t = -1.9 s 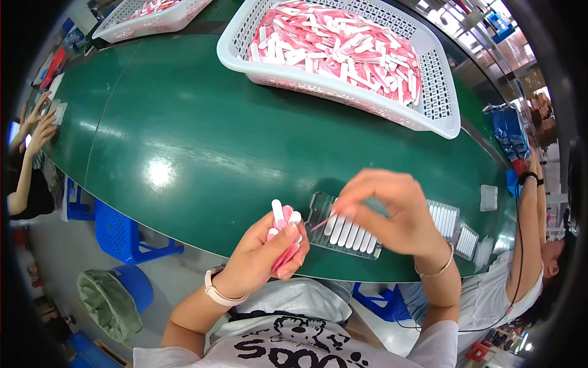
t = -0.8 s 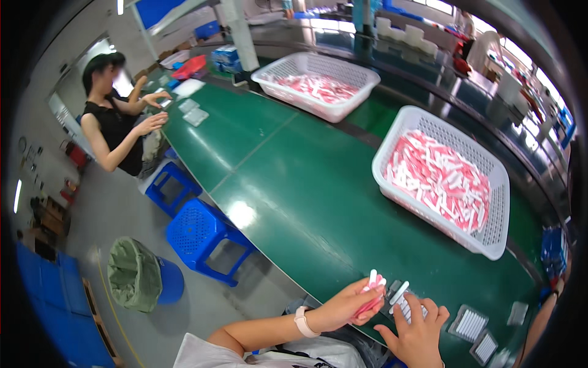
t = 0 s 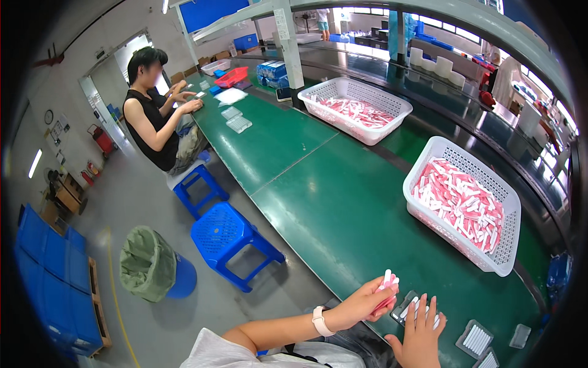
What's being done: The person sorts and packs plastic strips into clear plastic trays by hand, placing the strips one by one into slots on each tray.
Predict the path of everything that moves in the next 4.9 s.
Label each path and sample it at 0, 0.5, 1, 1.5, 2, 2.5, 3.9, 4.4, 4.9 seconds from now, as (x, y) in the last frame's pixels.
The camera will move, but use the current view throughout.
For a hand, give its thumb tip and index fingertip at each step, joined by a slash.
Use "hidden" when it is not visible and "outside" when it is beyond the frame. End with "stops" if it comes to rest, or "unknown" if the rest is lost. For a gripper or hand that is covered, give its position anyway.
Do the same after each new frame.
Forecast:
bunch of pink and white strips: (386, 290) (382, 286) (385, 290) (398, 312) (382, 315) (405, 314) (404, 308) (408, 317) (430, 308)
clear slotted plastic tray: (418, 314) (417, 315) (419, 316) (434, 315) (432, 318) (447, 319) (466, 332) stops
clear slotted plastic tray: (475, 339) (475, 339) (475, 339) (475, 339) (476, 340) (488, 344) stops
left hand: (394, 286)/(395, 292) (391, 283)/(390, 290) (396, 287)/(394, 295) (407, 312)/(412, 313) (395, 312)/(400, 307) (418, 312)/(421, 305) (411, 309)/(413, 317) (415, 323)/(411, 331) (439, 313)/(433, 323)
right hand: (394, 334)/(417, 303) (384, 344)/(407, 316) (380, 354)/(410, 322) (462, 330)/(470, 316) (478, 354)/(487, 341) (490, 356)/(505, 337) (410, 323)/(418, 309) (424, 324)/(427, 320) (440, 327)/(444, 318)

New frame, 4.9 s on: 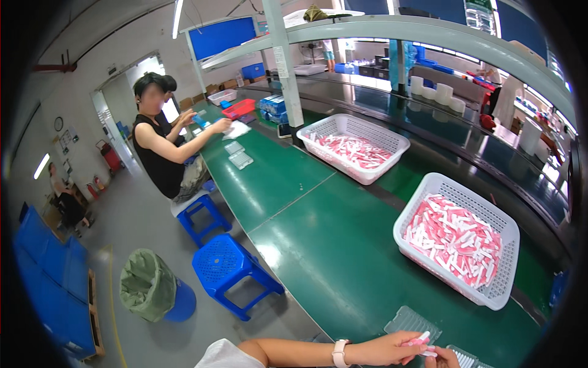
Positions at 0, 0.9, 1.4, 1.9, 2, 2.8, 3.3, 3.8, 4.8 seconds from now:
bunch of pink and white strips: (418, 342) (421, 346) (409, 340) (398, 335) (394, 334) (391, 334) (394, 341) (392, 331) (390, 338)
pink and white plastic strip: (428, 353) (433, 360) (426, 351) (427, 340) (425, 338) (431, 333) stops
pink and white plastic strip: hidden hidden hidden hidden hidden hidden (404, 352) (401, 352) (419, 335)
left hand: (426, 347)/(421, 356) (425, 349)/(434, 351) (418, 341)/(413, 349) (404, 333)/(406, 342) (401, 331)/(404, 340) (399, 332)/(400, 336) (403, 347)/(400, 349) (400, 334)/(400, 338) (397, 338)/(397, 343)
right hand: (429, 359)/(434, 351) (435, 365)/(441, 355) (426, 360)/(436, 350) (432, 335)/(439, 331) (431, 331)/(439, 323) (414, 353)/(419, 351) (406, 357)/(415, 346) (396, 366)/(405, 358) (423, 329)/(435, 319)

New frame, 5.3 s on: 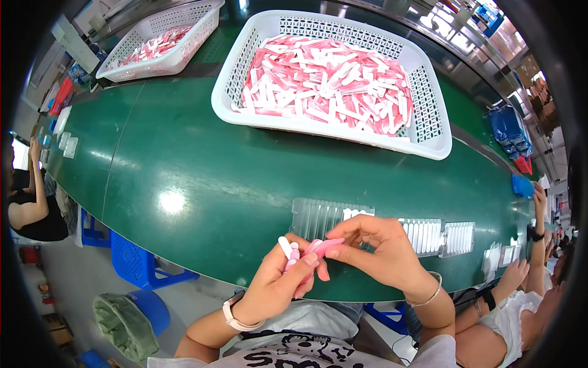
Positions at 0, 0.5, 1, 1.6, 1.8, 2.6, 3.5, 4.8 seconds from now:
bunch of pink and white strips: (298, 255) (287, 245) (297, 249) (283, 242) (286, 244) (284, 249) (292, 257) (274, 240)
pink and white plastic strip: (328, 245) (342, 216) (338, 222) stops
pink and white plastic strip: hidden hidden hidden hidden hidden hidden (314, 252) (315, 227)
left hand: (313, 257)/(316, 260) (290, 238)/(299, 234) (303, 247)/(316, 239) (287, 240)/(298, 232) (290, 241)/(301, 233) (293, 250)/(303, 244) (304, 259)/(315, 256) (276, 234)/(290, 226)
right hand: (332, 251)/(330, 244) (353, 236)/(355, 223) (329, 250)/(339, 229) (331, 256)/(338, 239) (319, 269)/(341, 236) (343, 231)/(347, 225) (318, 261)/(321, 249) (314, 257)/(323, 238)

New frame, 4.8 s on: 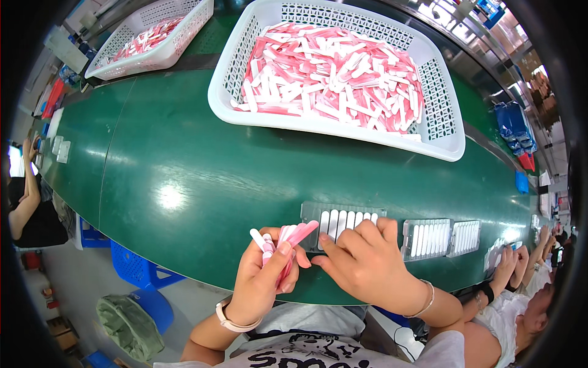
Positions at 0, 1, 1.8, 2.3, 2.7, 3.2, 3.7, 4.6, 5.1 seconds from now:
bunch of pink and white strips: (283, 247) (268, 249) (277, 215) (312, 222) (325, 193) (374, 192) (391, 202) (333, 190) (329, 192)
clear slotted plastic tray: (426, 239) (426, 239) (426, 239) (426, 239) (429, 237) (453, 222) (470, 228) stops
clear slotted plastic tray: (343, 228) (343, 228) (341, 217) (367, 236) (380, 215) (415, 215) (433, 228) stops
pink and white plastic strip: hidden (315, 228) (329, 170) (329, 170) (329, 170) (329, 170) hidden hidden hidden
left hand: (285, 242)/(299, 231) (267, 238)/(278, 239) (284, 218)/(292, 200) (326, 227)/(329, 219) (345, 198)/(345, 191) (385, 198)/(381, 190) (400, 209)/(396, 207) (340, 195)/(343, 194) (336, 198)/(341, 190)
right hand: (324, 262)/(333, 242) (321, 220)/(325, 200) (327, 217)/(325, 184) (384, 215)/(392, 185) (418, 254)/(436, 213) (441, 238)/(459, 207) (453, 229)/(468, 204) (398, 199)/(402, 195) (496, 228)/(500, 224)

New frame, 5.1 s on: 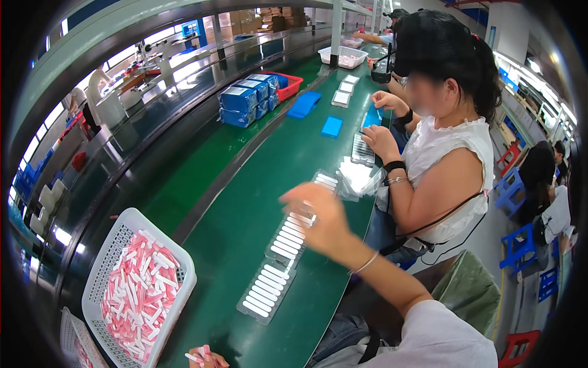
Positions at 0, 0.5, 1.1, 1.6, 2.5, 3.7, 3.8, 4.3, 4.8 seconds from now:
bunch of pink and white strips: (204, 357) (202, 356) (198, 358) (189, 356) (196, 354) (200, 355) (197, 354) (197, 354) (204, 356)
clear slotted plastic tray: (364, 149) (364, 149) (364, 149) (364, 149) (364, 149) (364, 149) (364, 149) (364, 149) (284, 168)
pile of clear plastic film scraps: (358, 178) (356, 170) (404, 196) (445, 324) hidden hidden hidden hidden hidden
left hand: (210, 355)/(209, 347) (207, 354)/(208, 347) (202, 354)/(203, 347) (183, 350)/(192, 350) (194, 348)/(198, 347) (202, 351)/(203, 341) (202, 348)/(203, 340) (199, 351)/(198, 340) (206, 352)/(210, 345)
right hand: (293, 215)/(290, 208) (361, 181)/(364, 177) (415, 207)/(410, 188) (461, 327)/(465, 325) (426, 304)/(423, 302) (430, 271)/(436, 262) (435, 289)/(442, 281) (433, 251)/(433, 250) (293, 161)/(273, 153)

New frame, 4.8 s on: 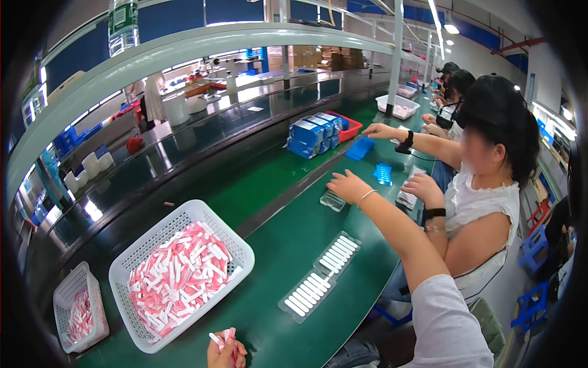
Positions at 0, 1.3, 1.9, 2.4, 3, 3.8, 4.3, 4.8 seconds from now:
bunch of pink and white strips: (226, 342) (261, 363) outside outside outside outside outside outside
clear slotted plastic tray: (334, 198) (254, 348) stops
pink and white plastic strip: hidden (261, 350) (266, 329) (273, 339) stops
pink and white plastic strip: hidden hidden hidden hidden (272, 367) (270, 367) (268, 366) (278, 345)
left hand: (230, 338)/(235, 334) (264, 360)/(269, 352) (250, 363)/(263, 363) outside (271, 367)/outside (254, 366)/outside outside outside
right hand: (342, 194)/(326, 184) (277, 348)/(266, 342) (294, 337)/(282, 335) (287, 346)/(263, 326) (273, 361)/(275, 357) (272, 352)/(267, 351) (276, 352)/(271, 352) (279, 335)/(281, 327)

